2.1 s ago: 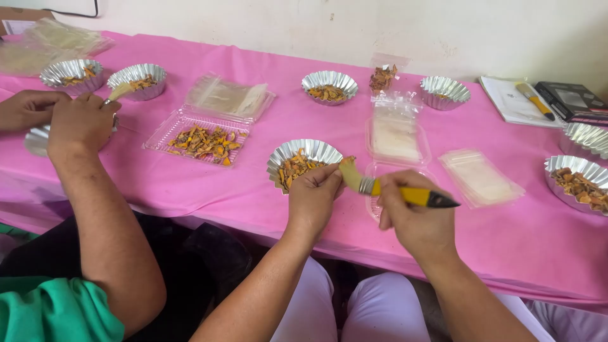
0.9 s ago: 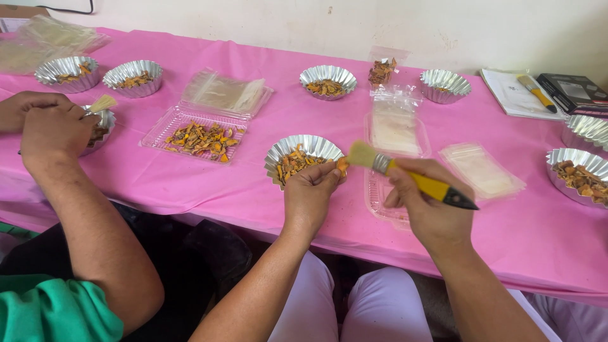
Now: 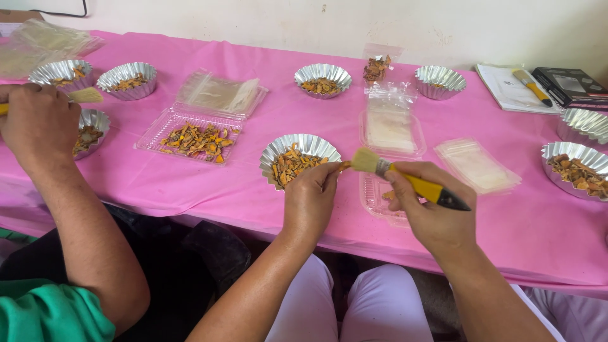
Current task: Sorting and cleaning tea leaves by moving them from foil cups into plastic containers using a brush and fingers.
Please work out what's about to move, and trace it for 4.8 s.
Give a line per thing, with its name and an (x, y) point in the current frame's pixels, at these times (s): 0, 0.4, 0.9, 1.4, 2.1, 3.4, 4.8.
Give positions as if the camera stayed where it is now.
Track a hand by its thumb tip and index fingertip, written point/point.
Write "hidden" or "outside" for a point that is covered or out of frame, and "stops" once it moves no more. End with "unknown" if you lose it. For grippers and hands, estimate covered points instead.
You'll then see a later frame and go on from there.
yellow-handled paintbrush: (410, 182) (510, 178) (510, 191) (487, 197) (389, 189) (366, 190) (380, 169)
dried orange tea piece: (346, 164) (368, 169) (399, 201) (399, 201) hidden hidden hidden
long orange tea sliver: hidden hidden hidden hidden (319, 145) (327, 145) (340, 154)
left hand: (338, 172)/(343, 165) (353, 173)/(371, 170) (329, 164)/(335, 163) (296, 160)/(306, 165) (316, 152)/(318, 151) (326, 151)/(329, 146) (335, 158)/(338, 153)
right hand: (388, 175)/(394, 165) (497, 159)/(488, 162) (499, 174)/(492, 177) (475, 180)/(468, 178) (368, 190)/(374, 173) (356, 193)/(348, 184) (367, 173)/(367, 160)

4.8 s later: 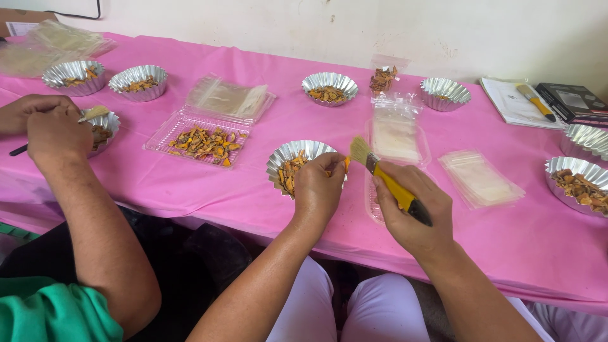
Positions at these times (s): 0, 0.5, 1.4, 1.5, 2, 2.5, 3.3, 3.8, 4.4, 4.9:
yellow-handled paintbrush: (389, 180) (370, 207) (398, 185) (402, 183) (407, 185) (417, 206) (405, 212) (405, 184) (394, 173) (393, 170)
long orange tea sliver: (347, 162) (343, 155) (369, 187) (367, 191) (370, 177) (352, 168) (356, 168) (360, 164) (371, 180) (381, 233)
left hand: (342, 166)/(346, 162) (340, 163)/(343, 158) (365, 186)/(371, 183) (363, 188)/(369, 184) (370, 182)/(367, 175) (351, 179)/(357, 175) (349, 172)/(355, 168) (351, 170)/(353, 165) (371, 187)/(370, 174) (362, 179)/(359, 169)
right hand: (376, 183)/(376, 170) (360, 210)/(353, 200) (379, 178)/(361, 168) (378, 183)/(368, 177) (383, 180)/(380, 175) (401, 221)/(395, 197) (390, 219)/(380, 205) (395, 182)/(389, 175) (377, 180)/(373, 179) (380, 175)/(375, 175)

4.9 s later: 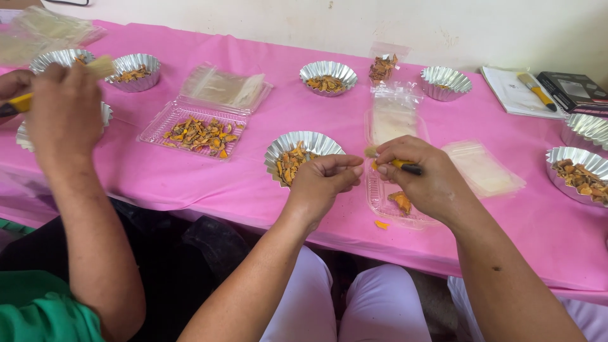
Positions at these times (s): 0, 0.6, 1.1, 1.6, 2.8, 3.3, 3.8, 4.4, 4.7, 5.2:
yellow-handled paintbrush: (394, 162) (422, 189) (535, 224) (558, 262) (476, 250) (539, 254) (524, 252) (524, 256) (523, 256) (432, 207)
long orange tea sliver: (381, 224) (381, 224) (381, 224) hidden (383, 196) hidden hidden hidden hidden hidden
left hand: (362, 171)/(359, 161) (355, 161)/(357, 165) (386, 178)/(394, 171) (366, 239)/(377, 230) (380, 192)/(382, 196) (383, 170)/(378, 176) (307, 177)/(305, 179) (291, 160)/(302, 163) (292, 150)/(303, 152) (318, 156)/(321, 155)
right hand: (380, 167)/(376, 167) (410, 187)/(399, 180) (509, 200)/(498, 206) (540, 237)/(531, 237) (459, 237)/(448, 231) (531, 234)/(513, 228) (514, 233)/(497, 228) (509, 233)/(493, 232) (504, 232)/(491, 229) (414, 204)/(411, 188)

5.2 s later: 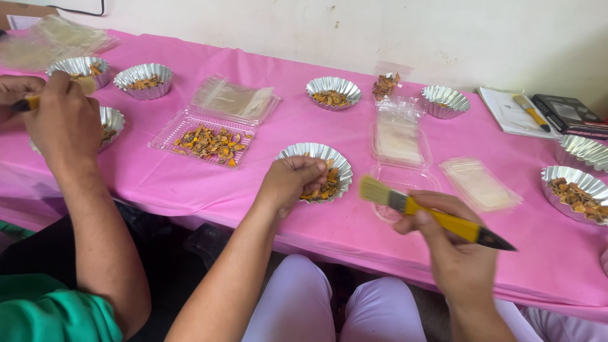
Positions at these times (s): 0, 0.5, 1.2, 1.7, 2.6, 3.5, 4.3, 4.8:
yellow-handled paintbrush: (435, 216) (425, 195) (439, 203) (459, 200) (419, 221) (439, 251) (439, 265) (468, 254)
small brownish tea piece: (329, 164) hidden hidden (371, 188) (398, 208) (373, 199) (379, 199) (379, 202)
left hand: (324, 166)/(326, 165) (337, 183)/(340, 183) (351, 187)/(355, 180) (364, 194)/(367, 190) (392, 214)/(396, 211) (369, 200)/(369, 208) (369, 199)/(374, 209) (371, 201)/(375, 210)
right hand: (418, 212)/(415, 197) (413, 186)/(403, 178) (421, 195)/(417, 188) (444, 192)/(449, 182) (404, 212)/(401, 210) (426, 244)/(420, 240) (420, 254)/(412, 249) (449, 236)/(441, 233)

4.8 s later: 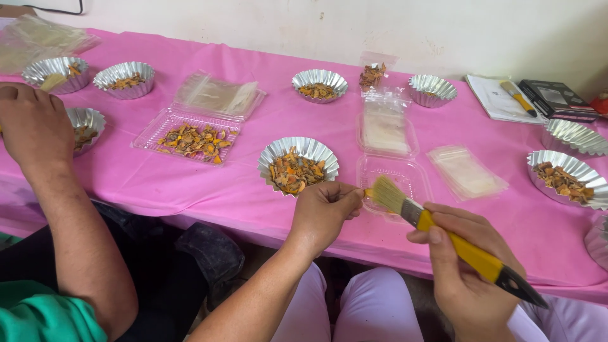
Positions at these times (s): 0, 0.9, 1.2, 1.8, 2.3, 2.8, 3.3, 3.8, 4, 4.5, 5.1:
yellow-handled paintbrush: (454, 241) (528, 256) (543, 258) (519, 254) (506, 255) (501, 255) (498, 256) (450, 244) (413, 242) (392, 237) (422, 241)
small brownish tea piece: (368, 193) (393, 183) (379, 188) (379, 188) (379, 188) (379, 188) (379, 188) hidden hidden hidden hidden
small yellow-orange tea piece: hidden hidden hidden hidden hidden hidden hidden (342, 175) (360, 192) (354, 187) (361, 192)
left hand: (360, 192)/(364, 201) (387, 181)/(385, 186) (341, 161)/(359, 156) (293, 177)/(301, 174) (281, 167)/(299, 166) (292, 171)/(292, 168) (289, 156)/(296, 160) (339, 175)/(342, 175) (356, 190)/(358, 189) (351, 189)/(359, 186) (356, 191)/(360, 187)
right hand: (435, 224)/(427, 221) (505, 234)/(496, 231) (529, 239)/(521, 239) (505, 237)/(492, 228) (487, 236)/(477, 231) (485, 235)/(475, 230) (480, 238)/(470, 232) (436, 238)/(436, 223) (395, 234)/(393, 225) (380, 236)/(378, 230) (405, 231)/(397, 229)

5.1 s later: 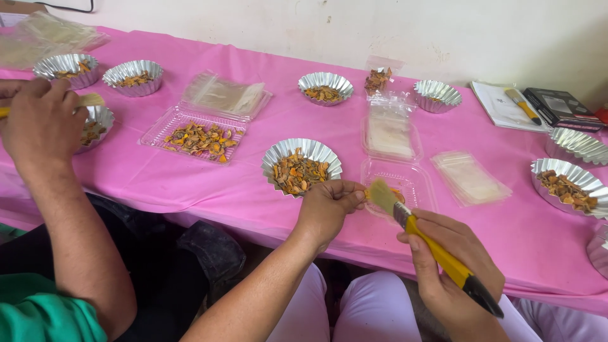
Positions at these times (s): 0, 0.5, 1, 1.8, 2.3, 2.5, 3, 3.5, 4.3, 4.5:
yellow-handled paintbrush: (431, 245) (406, 237) (411, 249) (484, 261) (438, 274) (461, 251) (466, 265) (429, 262) (433, 270) (427, 273)
small yellow-orange tea piece: (368, 195) (365, 196) (399, 221) (374, 208) (362, 208) (367, 208) (368, 207) (365, 207) (374, 208) (365, 212)
left hand: (363, 194)/(366, 190) (361, 196)/(364, 194) (381, 225)/(395, 221) (369, 208)/(372, 208) (360, 206)/(365, 209) (360, 209)/(362, 212) (363, 207)/(365, 209) (361, 211)/(368, 208) (368, 208)/(373, 210) (370, 212)/(375, 210)
right hand: (414, 235)/(406, 232) (398, 237)/(396, 231) (411, 227)/(394, 224) (468, 240)/(466, 219) (428, 287)/(423, 264) (444, 247)/(439, 234) (459, 262)/(450, 245) (414, 255)/(402, 254) (415, 261)/(407, 254) (409, 269)/(404, 255)

